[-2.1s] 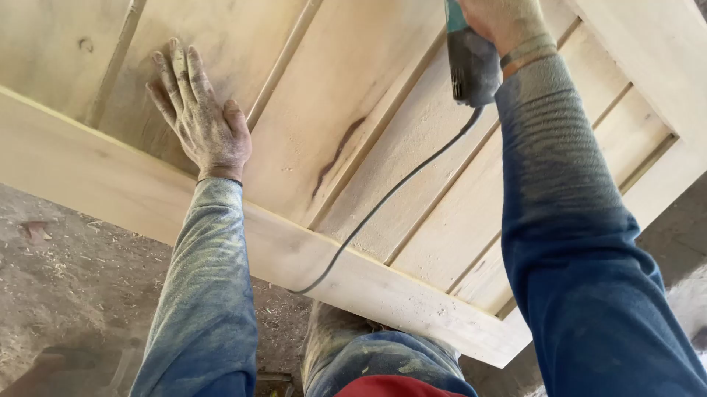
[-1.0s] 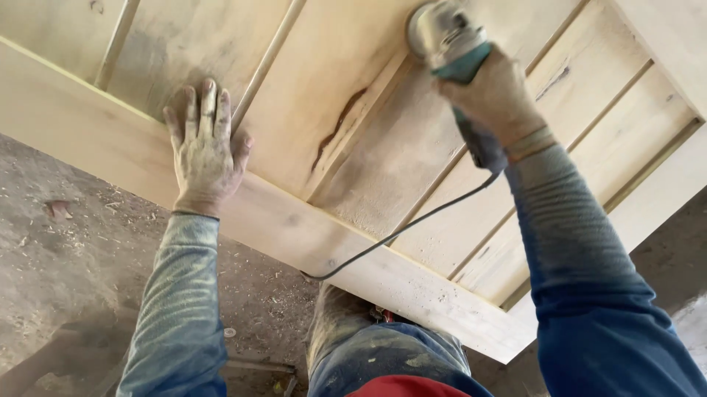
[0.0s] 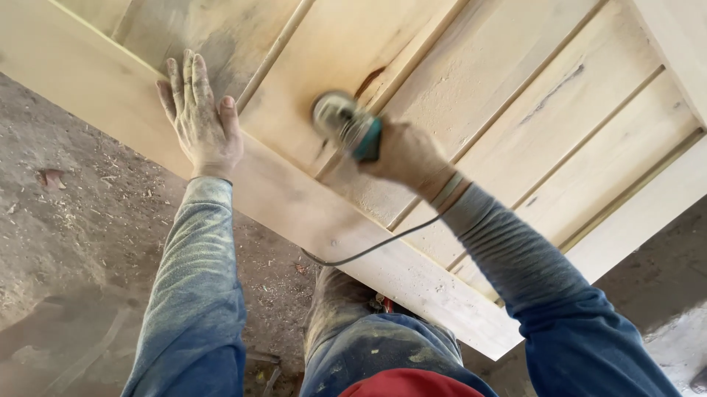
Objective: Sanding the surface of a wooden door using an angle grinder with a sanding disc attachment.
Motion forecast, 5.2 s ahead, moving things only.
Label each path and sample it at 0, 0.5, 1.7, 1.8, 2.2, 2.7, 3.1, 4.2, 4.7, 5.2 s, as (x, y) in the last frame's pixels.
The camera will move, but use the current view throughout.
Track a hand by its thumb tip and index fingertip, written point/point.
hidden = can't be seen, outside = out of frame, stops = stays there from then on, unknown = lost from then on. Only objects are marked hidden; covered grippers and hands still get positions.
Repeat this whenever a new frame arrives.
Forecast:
teal corded angle grinder with sanding disc: (367, 139) (391, 66) (504, 203) (518, 228) (584, 323) outside (604, 390) (118, 173) (112, 168) (157, 240)
left hand: (225, 94)/(195, 51) (233, 91)/(204, 48) (237, 65)/(183, 31) (228, 74)/(183, 35) (247, 165)/(212, 134) (288, 191)/(260, 160) (272, 201)/(248, 172) (140, 195)/(125, 191) (142, 187)/(127, 188) (188, 261)/(168, 252)
right hand: (363, 162)/(378, 125) (367, 88)/(398, 53) (500, 200)/(507, 175) (517, 221)/(517, 203) (583, 318)/(570, 286) outside/(607, 355) outside/(591, 348) (120, 185)/(146, 159) (111, 183)/(135, 157) (149, 252)/(171, 225)

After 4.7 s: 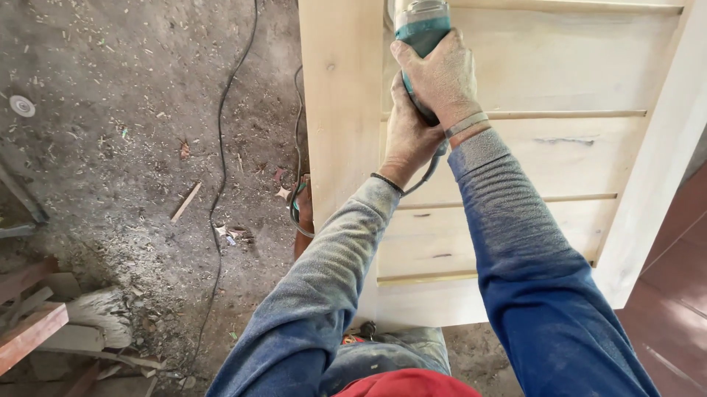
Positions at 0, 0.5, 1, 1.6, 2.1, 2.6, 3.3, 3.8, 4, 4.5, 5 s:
teal corded angle grinder with sanding disc: (423, 39) (411, 171) (444, 230) (631, 212) (535, 210) (408, 206) (570, 181) (411, 153) (406, 150) (500, 159) (567, 174)
left hand: (466, 115)/(402, 69) (453, 236)/(402, 188) (491, 292)/(445, 248) (611, 285)/(579, 217) (564, 292)/(507, 224) (461, 263)/(414, 233) (560, 263)/(522, 193) (468, 224)/(407, 177) (468, 219)/(406, 175) (546, 235)/(475, 176) (553, 254)/(518, 185)
right hand: (397, 47)/(438, 42) (389, 174)/(425, 163) (423, 239)/(460, 224) (599, 208)/(622, 205) (510, 213)/(546, 203) (393, 221)/(426, 200) (536, 178)/(561, 176) (391, 165)/(427, 143) (388, 164)/(421, 143) (475, 165)/(502, 149) (539, 171)/(553, 172)

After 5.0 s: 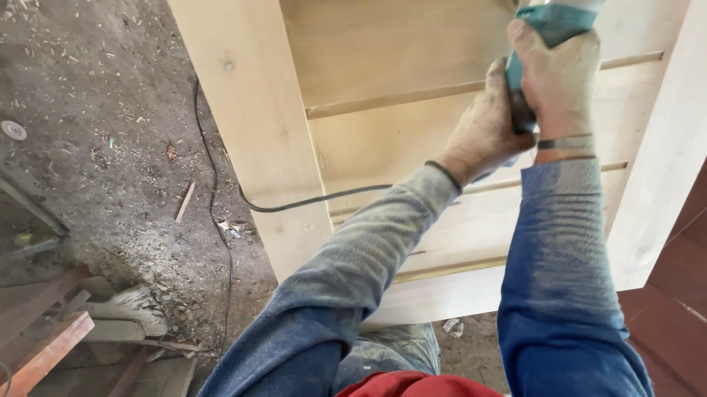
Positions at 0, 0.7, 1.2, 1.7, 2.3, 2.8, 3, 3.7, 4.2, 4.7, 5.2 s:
teal corded angle grinder with sanding disc: (550, 28) (348, 70) (388, 91) (438, 83) (565, 33) (513, 53) (464, 68) (412, 7) outside outside (603, 91)
left hand: (531, 133)/(493, 54) (405, 123)/(334, 69) (433, 169)/(367, 117) (495, 175)/(425, 113) (563, 132)/(513, 57) (529, 149)/(478, 78) (497, 155)/(434, 91) (485, 100)/(403, 45) (648, 90)/(557, 8) (650, 110)/(591, 17) (579, 182)/(557, 101)
right hand: (516, 27)/(534, 30) (316, 53)/(343, 45) (362, 98)/(398, 81) (413, 98)/(461, 81) (530, 36)/(565, 27) (479, 62)/(515, 51) (431, 74)/(469, 58) (380, 28)/outside outside outside (569, 88)/(589, 87)

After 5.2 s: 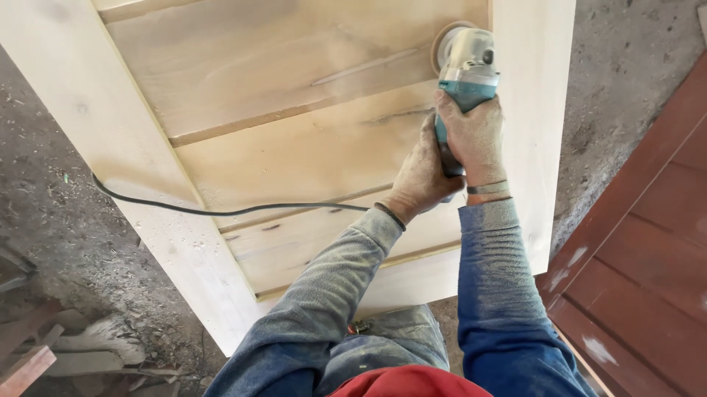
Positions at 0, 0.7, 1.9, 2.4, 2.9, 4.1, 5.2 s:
teal corded angle grinder with sanding disc: (466, 94) (289, 115) (240, 101) (439, 46) (430, 27) (469, 88) (159, 139)
left hand: (464, 175)/(430, 106) (366, 166)/(312, 140) (329, 150)/(270, 127) (462, 135)/(401, 71) (471, 97)/(409, 24) (473, 169)/(430, 105) (233, 176)/(186, 160)
right hand: (437, 94)/(462, 92) (278, 133)/(315, 106) (233, 123)/(272, 90) (407, 52)/(448, 44) (405, 11)/outside (439, 88)/(475, 84) (153, 156)/(187, 125)

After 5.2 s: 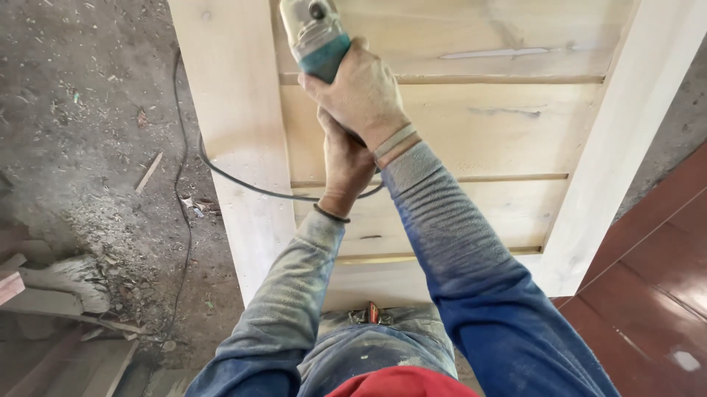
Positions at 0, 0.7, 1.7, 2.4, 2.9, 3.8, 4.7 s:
teal corded angle grinder with sanding disc: (326, 60) (536, 74) (293, 75) (314, 209) (342, 259) (512, 274) (610, 218)
left hand: (396, 128)/(339, 92) (511, 160)/(490, 87) (333, 147)/(280, 99) (347, 268)/(307, 223) (385, 298)/(356, 268) (535, 331)/(492, 278) (595, 288)/(581, 228)
right hand: (311, 76)/(352, 54) (510, 65)/(527, 70) (274, 84)/(316, 72) (292, 216)/(330, 206) (325, 276)/(360, 257) (493, 280)/(527, 271) (592, 216)/(615, 217)

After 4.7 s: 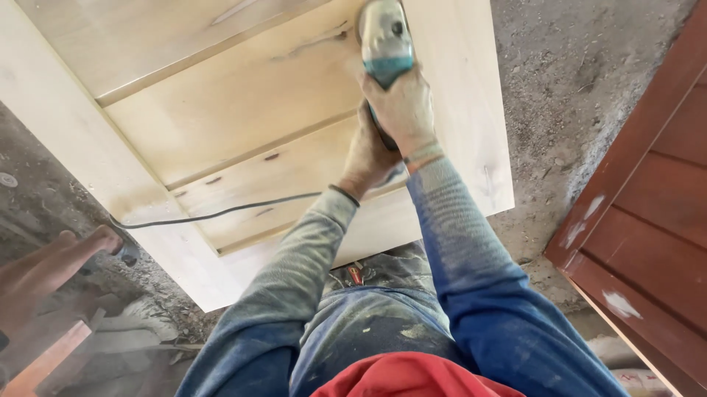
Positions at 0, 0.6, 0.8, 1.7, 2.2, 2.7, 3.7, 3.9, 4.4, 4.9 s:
teal corded angle grinder with sanding disc: (388, 71) (375, 129) (326, 150) (173, 208) (232, 199) (337, 146) (160, 179) (122, 194) (187, 163) (288, 112)
left hand: (418, 145)/(375, 95) (403, 194)/(351, 141) (363, 210)/(307, 166) (257, 232)/(199, 223) (290, 238)/(234, 215) (360, 218)/(314, 161) (225, 218)/(172, 195) (192, 224)/(144, 209) (203, 192)/(226, 166) (339, 168)/(282, 133)
right hand: (363, 77)/(406, 69) (352, 135)/(389, 125) (302, 161)/(340, 144) (151, 242)/(161, 214) (220, 214)/(225, 194) (314, 152)/(351, 139) (144, 198)/(178, 168) (112, 215)/(141, 180) (169, 185)/(200, 151) (263, 125)/(302, 103)

